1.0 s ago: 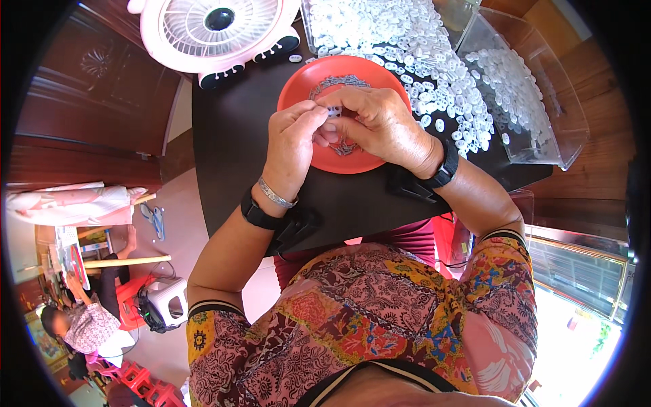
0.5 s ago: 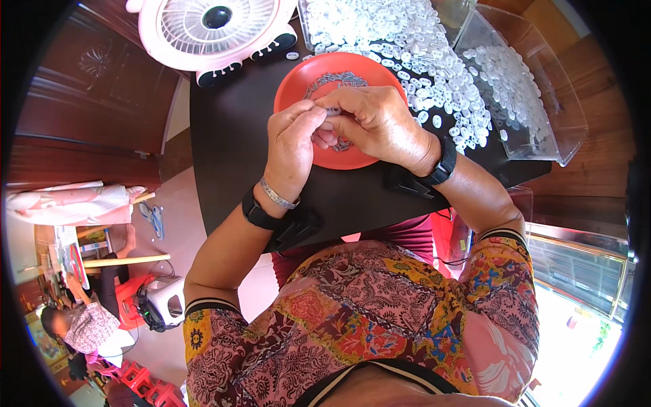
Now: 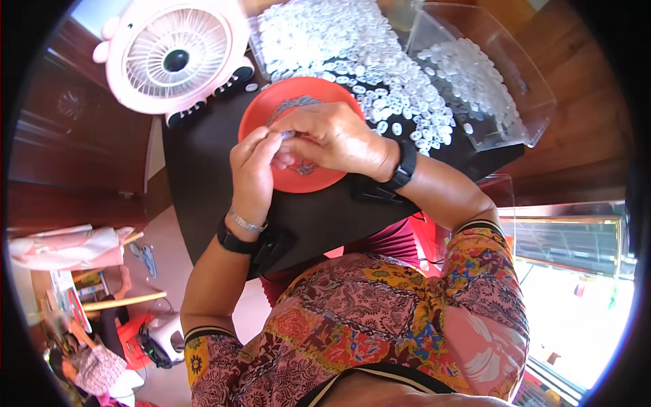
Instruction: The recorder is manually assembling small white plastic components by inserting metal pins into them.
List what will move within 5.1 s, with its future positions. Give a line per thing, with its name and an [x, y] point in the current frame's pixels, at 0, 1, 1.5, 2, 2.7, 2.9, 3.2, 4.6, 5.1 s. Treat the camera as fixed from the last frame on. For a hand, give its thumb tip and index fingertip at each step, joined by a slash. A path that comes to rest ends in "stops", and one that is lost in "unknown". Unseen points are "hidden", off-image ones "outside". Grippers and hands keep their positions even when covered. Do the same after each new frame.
small white oval plastic piece: hidden hidden hidden hidden [282, 111] [278, 118] [274, 116] [273, 123] [271, 123]
left hand: [273, 133]/[289, 138] [279, 128]/[278, 138] [253, 118]/[253, 129] [261, 122]/[262, 130] [282, 126]/[289, 132] [282, 127]/[289, 133] [276, 126]/[283, 133] [267, 123]/[276, 132] [269, 124]/[276, 130]
right hand: [289, 146]/[280, 129] [387, 98]/[383, 86] [368, 102]/[362, 89] [341, 85]/[342, 84] [287, 111]/[278, 109] [284, 115]/[277, 113] [284, 122]/[280, 119] [292, 127]/[287, 120] [307, 136]/[306, 130]

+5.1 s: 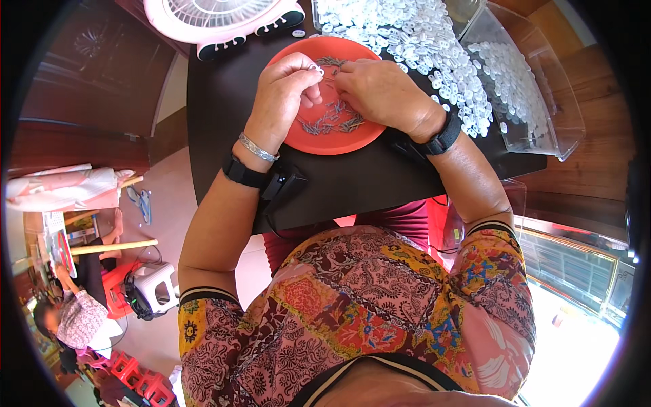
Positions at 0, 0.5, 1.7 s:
small white oval plastic piece: [318, 71] [326, 78] [334, 82]
left hand: [316, 71]/[322, 79] [322, 77]/[326, 87] [332, 83]/[331, 97]
right hand: [348, 94]/[349, 88] [346, 73]/[340, 66] [335, 73]/[338, 79]

